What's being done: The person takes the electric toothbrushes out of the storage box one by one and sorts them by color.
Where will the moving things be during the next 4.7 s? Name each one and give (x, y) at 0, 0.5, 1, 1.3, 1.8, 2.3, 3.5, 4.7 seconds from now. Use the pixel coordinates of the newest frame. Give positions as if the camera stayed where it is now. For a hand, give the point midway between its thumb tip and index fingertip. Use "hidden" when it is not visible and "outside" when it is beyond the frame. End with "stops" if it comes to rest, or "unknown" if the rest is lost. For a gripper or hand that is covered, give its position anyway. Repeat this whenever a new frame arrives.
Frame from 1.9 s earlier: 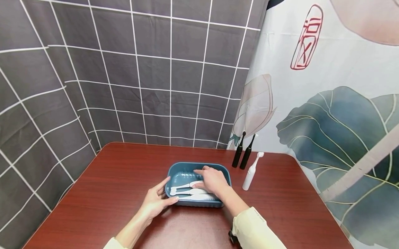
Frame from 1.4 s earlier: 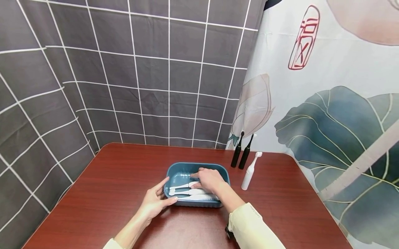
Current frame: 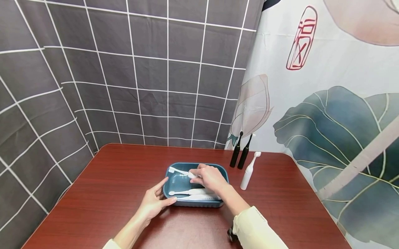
white electric toothbrush: (193, 176) (195, 169) (206, 166) (219, 165) (236, 166) (265, 165) (259, 172) (257, 173)
right hand: (192, 178) (194, 172) (205, 167) (218, 165) (237, 164) (268, 162) (262, 169) (259, 171)

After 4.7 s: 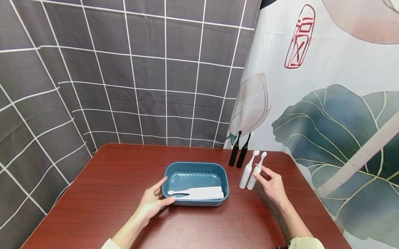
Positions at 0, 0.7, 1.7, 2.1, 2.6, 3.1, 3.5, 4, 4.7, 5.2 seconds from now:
white electric toothbrush: (196, 190) (196, 190) (196, 190) (196, 190) (196, 190) (193, 189) (193, 187) (194, 185) (198, 177) (209, 169)
right hand: (258, 170) (260, 171) (218, 175) (200, 180) (195, 185) (191, 186) (190, 190) (192, 188) (196, 179) (206, 171)

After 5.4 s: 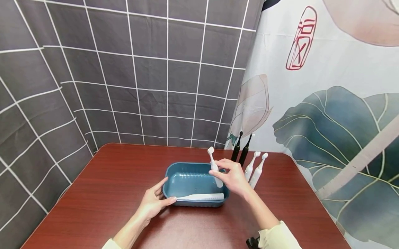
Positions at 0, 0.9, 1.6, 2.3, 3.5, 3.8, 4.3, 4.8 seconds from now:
white electric toothbrush: (216, 169) (256, 167) (273, 173) (268, 174) stops
right hand: (212, 170) (255, 168) (275, 171) (270, 172) (275, 171) (281, 172) (224, 175) (199, 182)

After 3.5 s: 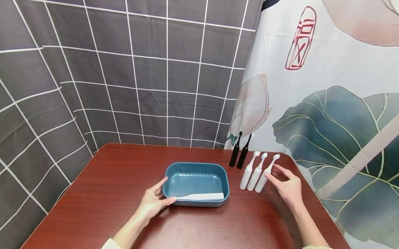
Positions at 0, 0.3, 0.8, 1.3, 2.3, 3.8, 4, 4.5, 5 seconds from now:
white electric toothbrush: (198, 197) (198, 197) (198, 197) (198, 197) (195, 190) (206, 169) (215, 167) (240, 169) (276, 172)
right hand: (274, 171) (280, 171) (223, 174) (199, 182) (192, 193) (204, 171) (213, 167) (239, 168) (278, 170)

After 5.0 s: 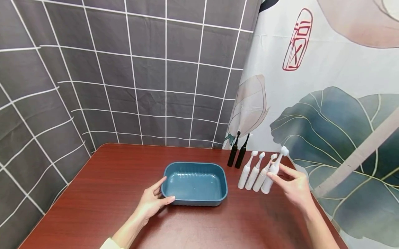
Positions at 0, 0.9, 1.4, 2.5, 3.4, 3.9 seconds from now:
white electric toothbrush: (274, 171) (281, 176) (274, 176) stops
right hand: (275, 169) (283, 173) (276, 175) (276, 176) (285, 178) (256, 189)

